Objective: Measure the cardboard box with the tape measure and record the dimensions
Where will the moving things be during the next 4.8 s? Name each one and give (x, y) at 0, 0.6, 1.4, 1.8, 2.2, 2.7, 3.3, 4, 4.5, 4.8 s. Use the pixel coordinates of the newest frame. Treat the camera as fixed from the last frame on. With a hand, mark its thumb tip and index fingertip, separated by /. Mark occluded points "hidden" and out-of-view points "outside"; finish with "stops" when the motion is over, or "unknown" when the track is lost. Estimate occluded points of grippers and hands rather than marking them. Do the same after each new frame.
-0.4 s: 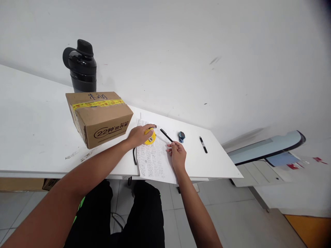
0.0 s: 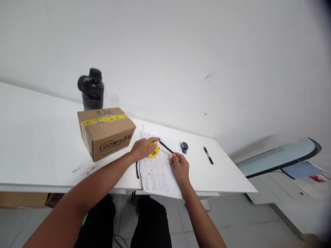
yellow tape measure: (153, 149) (153, 150) (154, 150) (156, 151) (155, 150) (155, 149) (158, 170) (196, 245) (128, 180) (76, 131)
small printed cardboard box with yellow tape: (106, 132) (106, 132) (106, 132) (106, 132) (106, 132) (106, 132) (106, 132) (106, 132) (107, 157) (112, 161)
slim black pen: (168, 149) (165, 149) (166, 149) (167, 150) (167, 150) (170, 147) (165, 155) (188, 177) stops
left hand: (155, 143)/(157, 139) (156, 145)/(157, 138) (157, 146)/(158, 139) (159, 148)/(160, 140) (159, 147)/(160, 139) (159, 147)/(155, 139) (161, 177)/(148, 149) (161, 180)/(151, 143) (91, 184)/(96, 144) (76, 167)/(56, 149)
right hand: (173, 153)/(173, 153) (171, 154)/(169, 155) (171, 153)/(170, 155) (171, 154)/(170, 155) (171, 153)/(170, 154) (175, 152)/(174, 152) (172, 155)/(167, 158) outside/(180, 218) unknown

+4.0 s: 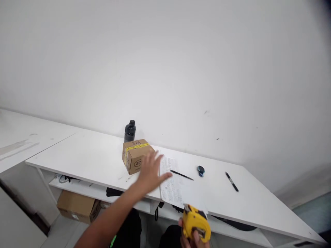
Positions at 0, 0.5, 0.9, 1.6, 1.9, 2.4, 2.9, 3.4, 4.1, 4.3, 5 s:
yellow tape measure: (196, 223) (154, 174) (133, 150) (160, 162) (169, 165) (133, 156) (144, 146) (144, 147) (147, 166) (152, 184) (142, 147)
small printed cardboard box with yellow tape: (137, 156) (140, 170) (143, 174) (144, 173) (143, 171) (143, 175) (143, 175) (142, 174) (143, 170) (144, 169) (142, 172)
left hand: (169, 174)/(165, 157) (137, 175)/(139, 157) (130, 167)/(121, 159) (132, 166)/(129, 159) stops

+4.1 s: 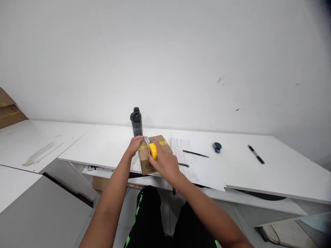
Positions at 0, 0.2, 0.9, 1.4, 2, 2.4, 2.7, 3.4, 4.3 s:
yellow tape measure: (153, 150) (160, 166) (147, 133) (132, 136) (120, 145) (144, 144) (155, 145) (147, 144) (185, 144)
small printed cardboard box with yellow tape: (154, 154) (155, 153) (153, 156) (135, 160) (138, 165) (138, 159) (138, 157) hidden (141, 137)
slim black pen: (195, 154) (195, 154) (195, 154) (195, 154) (195, 154) (195, 154) (195, 154) (195, 154) (219, 142)
left hand: (143, 139)/(146, 139) (144, 139)/(146, 139) (141, 138)/(142, 137) (117, 157)/(118, 154) (120, 152)/(116, 148) (123, 150)/(122, 144) (123, 149)/(122, 143) unknown
right hand: (149, 155)/(153, 142) (153, 171)/(163, 156) (144, 134)/(150, 126) (130, 136)/(132, 132) (121, 148)/(118, 135) (144, 149)/(142, 137) (157, 149)/(155, 137) (149, 151)/(149, 140) (208, 143)/(206, 146)

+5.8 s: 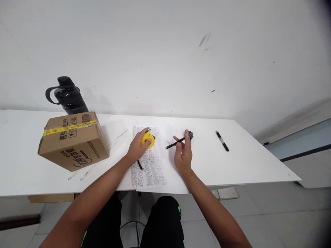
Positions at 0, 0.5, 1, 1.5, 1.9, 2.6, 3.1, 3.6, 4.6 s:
slim black pen: (178, 142) (174, 148) (179, 152) (178, 152) (179, 153) (178, 152) (178, 153) (178, 151) (181, 148)
right hand: (179, 146)/(187, 134) (179, 146)/(180, 135) (165, 146)/(164, 155) (162, 150)/(164, 159) (162, 151)/(165, 160) (164, 150)/(167, 160) (163, 151)/(168, 160) (164, 150)/(169, 159) (174, 140)/(169, 151)

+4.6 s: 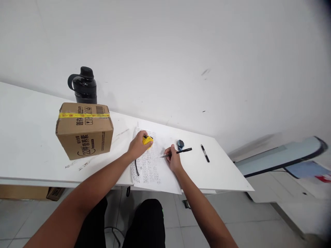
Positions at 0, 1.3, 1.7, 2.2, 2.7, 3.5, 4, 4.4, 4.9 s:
yellow tape measure: (147, 141) (149, 148) (120, 122) (38, 83) (57, 104) (72, 108) (72, 111) (69, 110) (57, 112)
slim black pen: (177, 152) (162, 141) (161, 144) stops
left hand: (151, 142)/(147, 134) (152, 152)/(151, 138) (127, 122)/(120, 103) (49, 88)/(30, 69) (56, 112)/(55, 98) (68, 118)/(66, 102) (63, 121)/(64, 106) (61, 123)/(61, 105) (53, 123)/(50, 108)
right hand: (172, 144)/(165, 154) (167, 147)/(168, 140) (162, 150)/(162, 145) (162, 150)/(161, 145) (162, 149)/(161, 146) (156, 148)/(151, 144) (30, 142)/(38, 128) (38, 140)/(39, 132) (63, 116)/(63, 132)

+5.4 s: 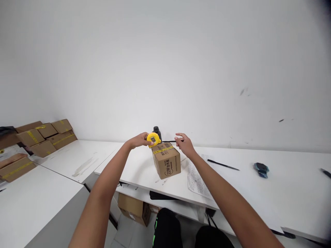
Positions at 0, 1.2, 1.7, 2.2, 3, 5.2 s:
yellow tape measure: (153, 139) (159, 146) (155, 148) (159, 145) (178, 141) (161, 146)
left hand: (153, 144)/(152, 139) (159, 151)/(155, 145) (163, 156)/(154, 146) (161, 156)/(157, 147) (158, 155)/(160, 152) unknown
right hand: (175, 137)/(175, 135) (168, 147)/(165, 138) (152, 148)/(155, 145) (156, 148)/(158, 144) (175, 141)/(177, 138) (159, 143)/(163, 139)

